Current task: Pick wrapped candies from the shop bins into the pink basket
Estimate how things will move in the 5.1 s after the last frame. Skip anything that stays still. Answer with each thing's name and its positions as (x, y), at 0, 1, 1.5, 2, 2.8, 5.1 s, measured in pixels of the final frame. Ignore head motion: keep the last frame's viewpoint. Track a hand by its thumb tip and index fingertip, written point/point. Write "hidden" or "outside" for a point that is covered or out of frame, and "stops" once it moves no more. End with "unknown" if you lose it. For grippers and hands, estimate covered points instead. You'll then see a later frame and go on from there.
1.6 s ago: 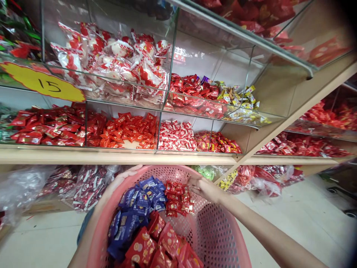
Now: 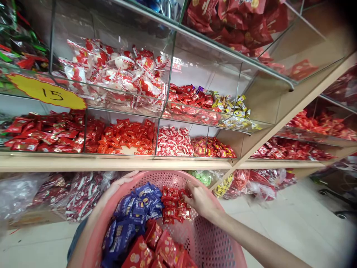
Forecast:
pink plastic basket: (165, 229) (164, 213) (164, 212) (164, 219) (160, 224) (164, 200)
small red wrapped candy: hidden hidden (181, 93) (184, 89) (175, 190) hidden
right hand: (187, 194)/(189, 195) (194, 79)/(190, 75) (183, 98)/(179, 91) (185, 93)/(185, 86) (179, 193)/(175, 189) (180, 91)/(181, 103)

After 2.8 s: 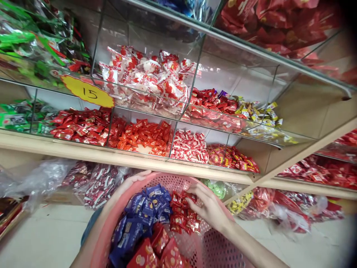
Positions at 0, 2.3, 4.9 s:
pink plastic basket: (167, 229) (173, 204) hidden
right hand: (191, 200)/(186, 196) (203, 94)/(203, 106) (154, 174)/(158, 180)

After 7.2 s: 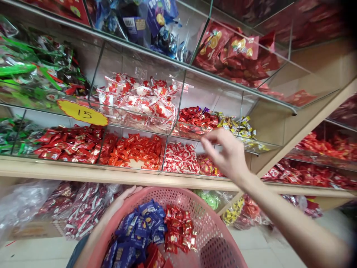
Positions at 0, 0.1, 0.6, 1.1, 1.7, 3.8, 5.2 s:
pink plastic basket: (167, 242) (168, 241) (167, 238) (167, 240) (167, 252) (166, 231) (162, 250)
small red wrapped candy: hidden hidden hidden (197, 113) (184, 200) hidden hidden
left hand: (137, 187)/(144, 186) (137, 187)/(143, 186) (138, 187)/(143, 186) (137, 187)/(141, 186) (136, 187)/(142, 184) (134, 189)/(136, 186) (135, 189)/(141, 188)
right hand: (202, 144)/(201, 145) (207, 125)/(206, 126) (192, 123)/(192, 124) (202, 117)/(195, 115) (189, 198)/(186, 198) (196, 123)/(197, 125) (167, 209)/(169, 210)

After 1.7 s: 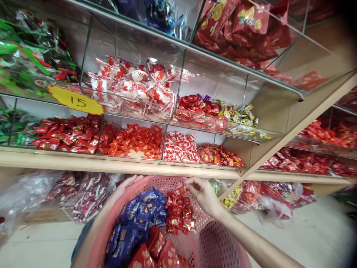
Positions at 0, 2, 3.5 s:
pink plastic basket: (167, 233) (167, 215) (163, 231)
right hand: (189, 185)/(185, 186) (195, 111)/(197, 113) (167, 196)/(169, 197)

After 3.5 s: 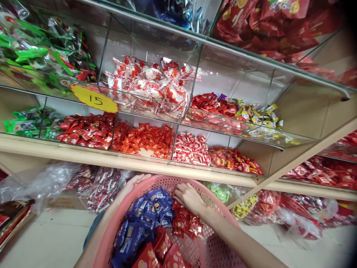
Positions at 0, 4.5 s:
right hand: (175, 196)/(177, 198) (211, 99)/(210, 98)

